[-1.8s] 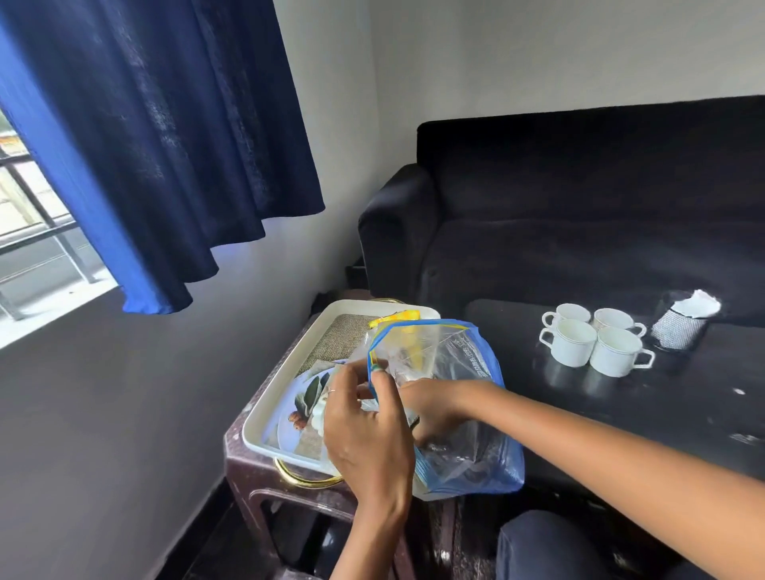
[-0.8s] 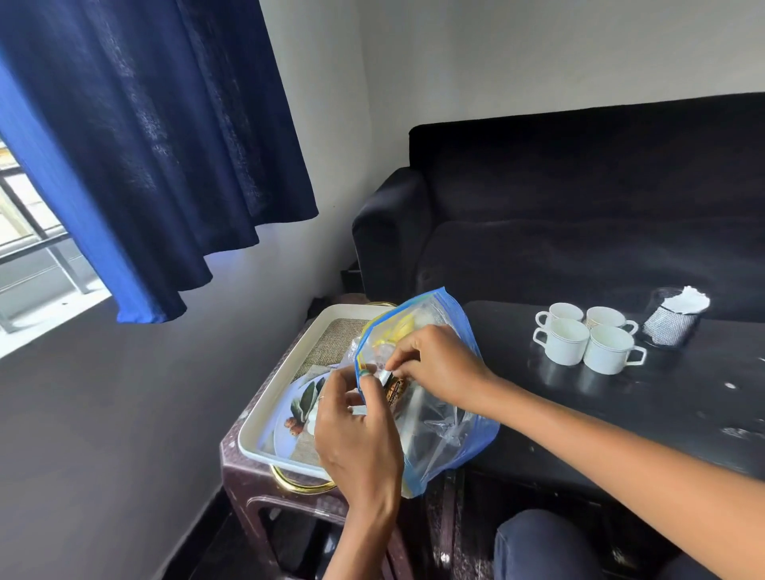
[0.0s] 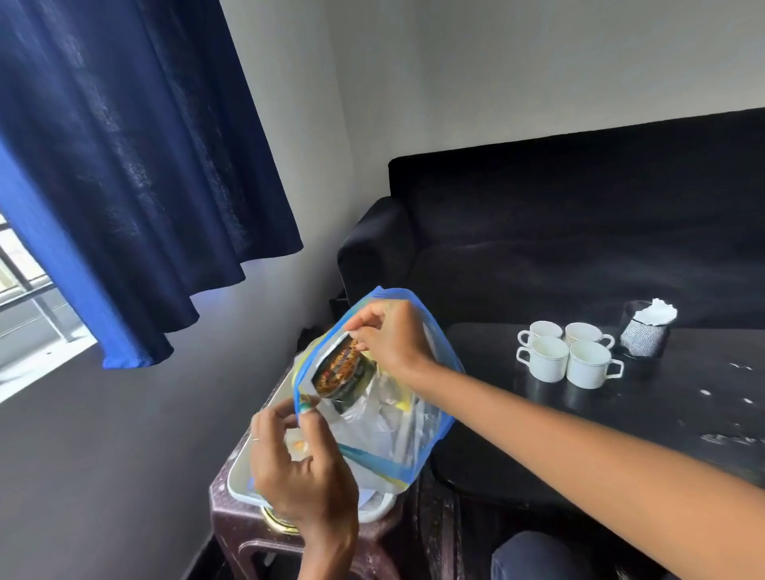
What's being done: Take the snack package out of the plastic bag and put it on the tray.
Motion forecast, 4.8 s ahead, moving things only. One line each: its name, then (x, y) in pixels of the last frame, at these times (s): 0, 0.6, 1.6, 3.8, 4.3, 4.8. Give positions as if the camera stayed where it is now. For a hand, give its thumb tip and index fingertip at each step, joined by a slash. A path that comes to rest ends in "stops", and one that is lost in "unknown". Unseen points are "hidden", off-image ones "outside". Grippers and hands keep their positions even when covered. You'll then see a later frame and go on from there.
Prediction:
clear zip bag with blue seal: (378, 395) (316, 410) (272, 404) (343, 426) (365, 418) (415, 424)
green snack packet: (343, 374) (333, 300) (365, 413) hidden hidden hidden
maroon Mixture snack packet: hidden hidden (272, 431) hidden hidden (362, 369)
left hand: (298, 409)/(310, 404) (246, 429)/(259, 421) (203, 438)/(215, 430) (260, 469)/(289, 471) (244, 416)/(260, 399) (298, 424)/(298, 424)
right hand: (357, 332)/(349, 333) (370, 254)/(368, 243) (360, 355)/(354, 358) unknown

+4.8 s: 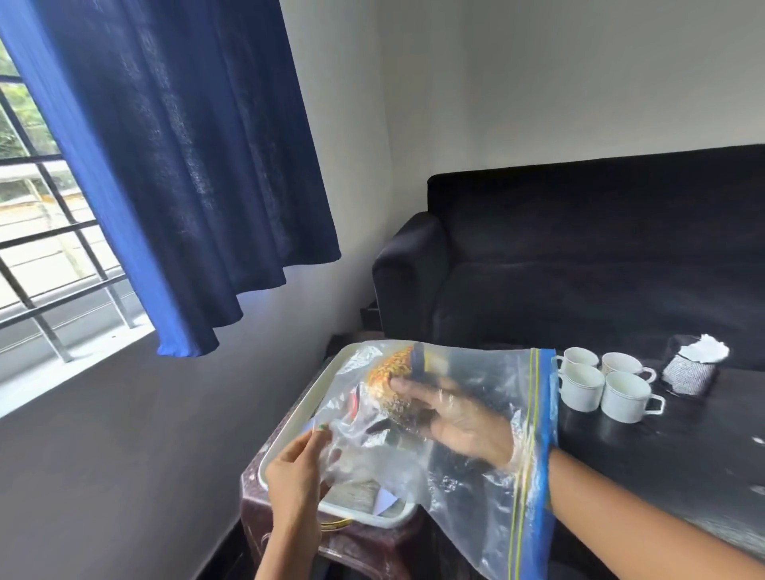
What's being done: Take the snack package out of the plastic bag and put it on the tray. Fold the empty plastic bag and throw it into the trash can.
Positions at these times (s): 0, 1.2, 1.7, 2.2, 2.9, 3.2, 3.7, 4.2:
clear zip bag with blue seal: (442, 437) (230, 434) (284, 418) (440, 445) outside outside outside outside
maroon Mixture snack packet: (394, 378) (394, 467) (375, 484) (371, 467) stops
left hand: (330, 424)/(330, 424) (154, 434)/(158, 435) (192, 408)/(188, 416) (344, 367)/(348, 364) outside outside outside outside
right hand: (392, 390)/(385, 385) (404, 485)/(407, 462) (405, 465)/(418, 447) (571, 398)/(566, 393) outside outside outside outside

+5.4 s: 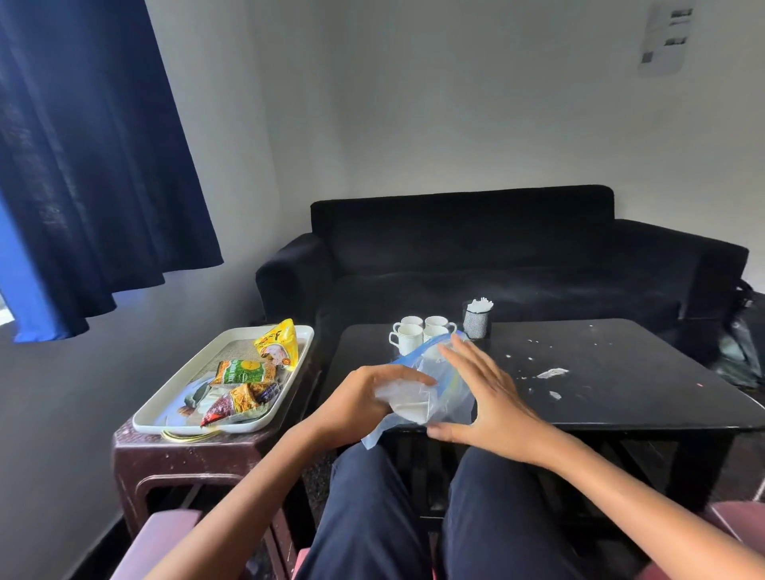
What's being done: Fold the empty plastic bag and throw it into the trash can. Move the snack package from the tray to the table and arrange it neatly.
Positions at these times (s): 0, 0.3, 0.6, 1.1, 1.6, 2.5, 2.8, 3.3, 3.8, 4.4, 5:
clear zip bag with blue seal: (421, 389) (415, 384) (443, 386) (466, 369) (584, 358) outside outside outside outside outside hidden
left hand: (398, 411)/(430, 382) (404, 378)/(429, 345) (482, 417)/(448, 348) (526, 404)/(467, 343) (656, 402)/(592, 341) outside outside outside outside outside/(756, 532) (658, 442)/(666, 388)
right hand: (426, 431)/(436, 341) (420, 387)/(422, 362) (469, 370)/(463, 361) (471, 365)/(464, 354) (602, 363)/(582, 336) outside outside outside outside outside (703, 432)/(706, 404)

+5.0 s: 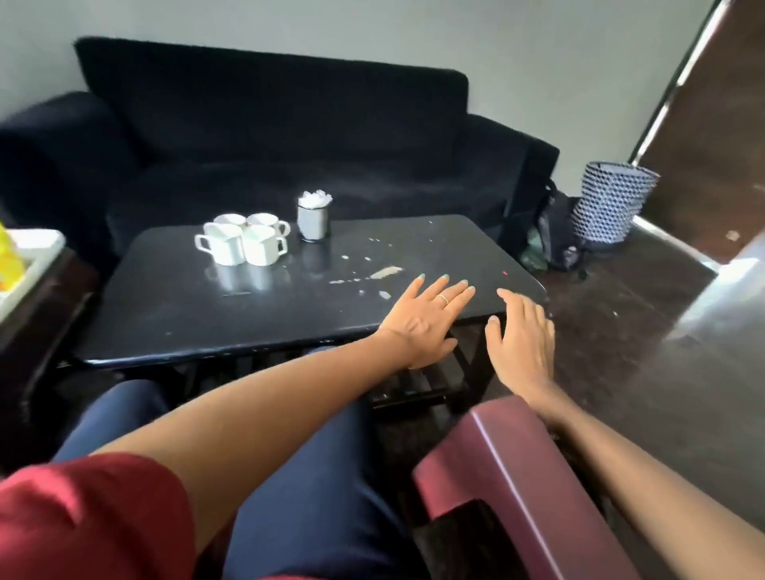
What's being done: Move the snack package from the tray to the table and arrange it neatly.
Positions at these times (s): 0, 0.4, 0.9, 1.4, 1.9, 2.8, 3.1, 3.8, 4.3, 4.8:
maroon Mixture snack packet: outside outside outside outside outside (168, 335) (199, 351) (214, 324) (211, 331) (217, 334)
left hand: (457, 335)/(471, 282) (269, 273)/(268, 206) outside outside outside (129, 301)/(127, 287) (142, 305)/(128, 286) (171, 340)/(173, 335) (166, 336)/(159, 334) (162, 340)/(167, 345)
right hand: (495, 320)/(501, 293) (319, 232)/(315, 191) outside outside outside (86, 323)/(144, 290) (165, 337)/(179, 330) (201, 296)/(219, 308) (191, 305)/(227, 307) (196, 312)/(246, 305)

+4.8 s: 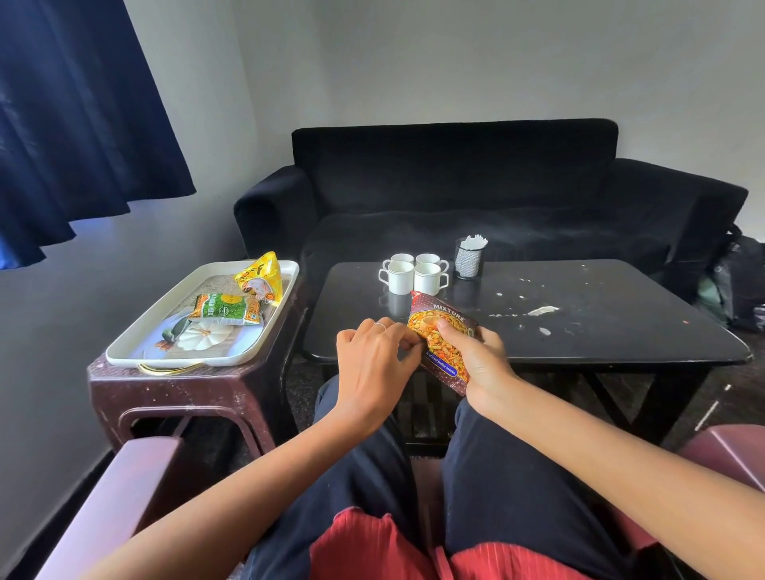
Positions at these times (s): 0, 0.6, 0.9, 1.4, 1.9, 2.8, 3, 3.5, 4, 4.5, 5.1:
maroon Mixture snack packet: (442, 341) (457, 325) (494, 314) (428, 334) (422, 346) (452, 332) (447, 335) (441, 338) (439, 334) (430, 318) (401, 310)
left hand: (418, 338)/(417, 343) (413, 330)/(413, 337) (369, 310)/(369, 316) (414, 308)/(429, 324) (419, 327)/(422, 327) (430, 389)/(433, 382) (424, 392)/(428, 388) (409, 298)/(428, 312) (410, 295)/(424, 295) (399, 284)/(414, 288) (388, 308)/(390, 312)
right hand: (436, 321)/(458, 322) (459, 308)/(488, 307) (496, 298)/(531, 303) (423, 326)/(458, 289) (448, 300)/(442, 307) (484, 279)/(481, 289) (479, 282)/(476, 292) (470, 290)/(464, 298) (471, 288)/(465, 292) (426, 317)/(429, 313) (402, 312)/(412, 311)

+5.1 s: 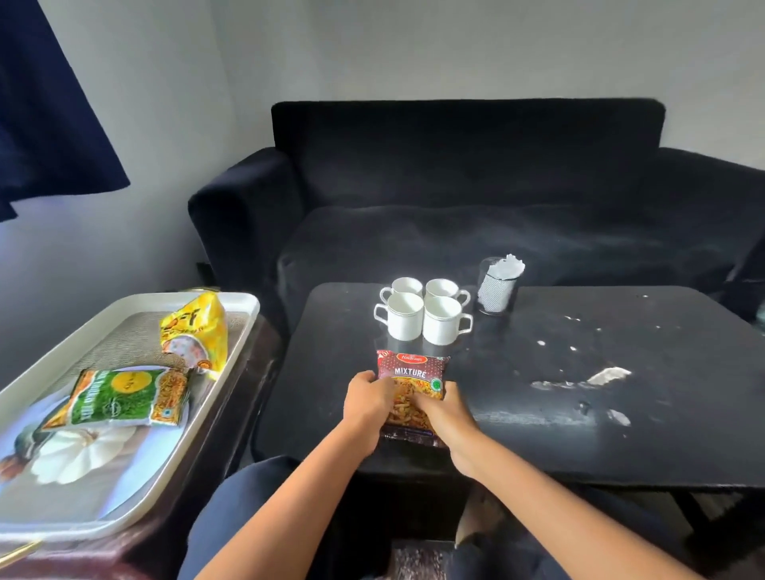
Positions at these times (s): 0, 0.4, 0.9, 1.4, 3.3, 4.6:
green snack packet: (124, 396) (124, 396) (124, 396) (124, 396) (352, 299) (438, 328)
maroon Mixture snack packet: (410, 396) (401, 379) (400, 370) (390, 381) stops
left hand: (389, 384)/(391, 385) (381, 376)/(390, 375) (385, 360)/(392, 351) (351, 321)/(347, 300) (372, 307)/(364, 301) (422, 307)/(441, 319)
right hand: (411, 391)/(424, 385) (407, 395)/(408, 370) (401, 379)/(404, 354) (394, 343)/(398, 312) (356, 323)/(367, 286) (441, 332)/(437, 327)

